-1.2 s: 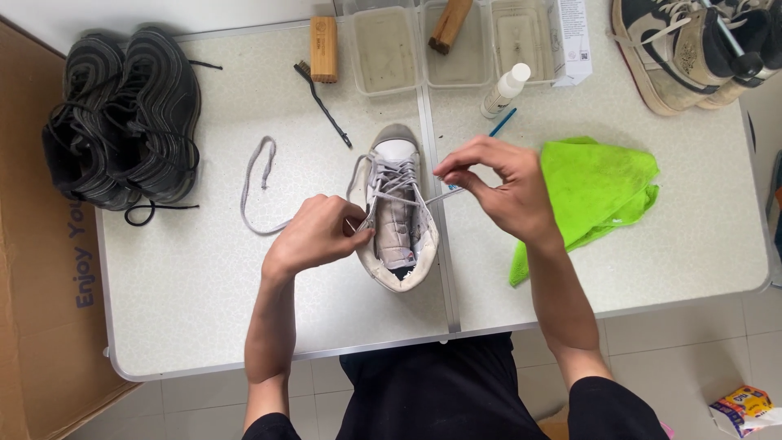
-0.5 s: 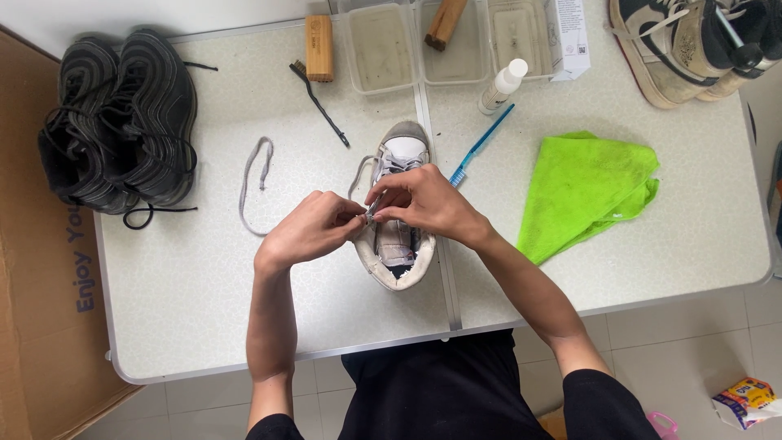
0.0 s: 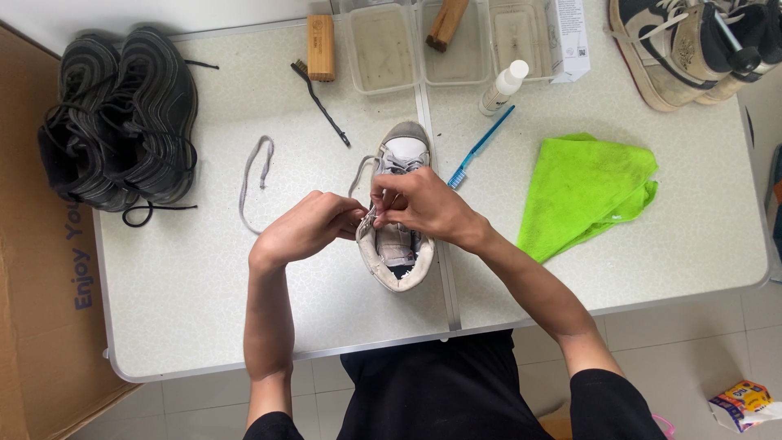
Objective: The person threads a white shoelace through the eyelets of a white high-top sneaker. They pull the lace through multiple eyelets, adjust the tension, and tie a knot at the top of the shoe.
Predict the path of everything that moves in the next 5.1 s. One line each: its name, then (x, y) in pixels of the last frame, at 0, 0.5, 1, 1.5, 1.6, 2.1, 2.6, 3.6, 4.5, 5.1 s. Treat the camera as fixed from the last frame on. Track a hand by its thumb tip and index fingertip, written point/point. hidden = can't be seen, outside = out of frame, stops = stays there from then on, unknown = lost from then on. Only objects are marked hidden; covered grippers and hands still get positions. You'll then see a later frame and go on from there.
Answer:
white shoelace: (396, 174) (396, 168) (382, 197) (378, 210) (377, 210) (405, 187) (401, 185) (401, 184) (398, 183) (393, 182)
left hand: (357, 216)/(362, 237) (363, 222)/(368, 224) (351, 217)/(347, 218) (297, 208)/(291, 207) (289, 211)/(283, 212) (397, 209)/(399, 200) (416, 232)/(416, 229) (415, 241)/(427, 210) (415, 235)/(428, 204) (428, 214)/(429, 200)
right hand: (375, 223)/(372, 208) (368, 223)/(358, 201) (372, 226)/(369, 188) (385, 226)/(376, 188) (384, 227)/(376, 190) (431, 214)/(420, 214) (427, 223)/(439, 223) (425, 233)/(426, 225) (425, 227)/(430, 217) (429, 213)/(428, 207)

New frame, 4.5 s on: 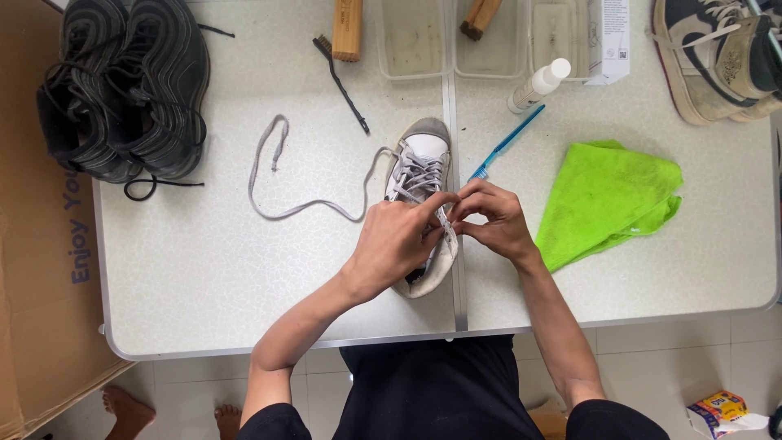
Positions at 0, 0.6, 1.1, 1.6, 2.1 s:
white shoelace: (419, 178) (414, 176) (436, 206) (423, 191) (421, 194)
left hand: (434, 235)/(450, 203) (452, 216)/(454, 201) (456, 249)/(454, 148) (415, 220)/(382, 166) (395, 245)/(385, 205)
right hand: (445, 227)/(451, 218) (451, 213)/(450, 206) (473, 206)/(470, 211) (491, 222)/(483, 207) (476, 257)/(469, 235)

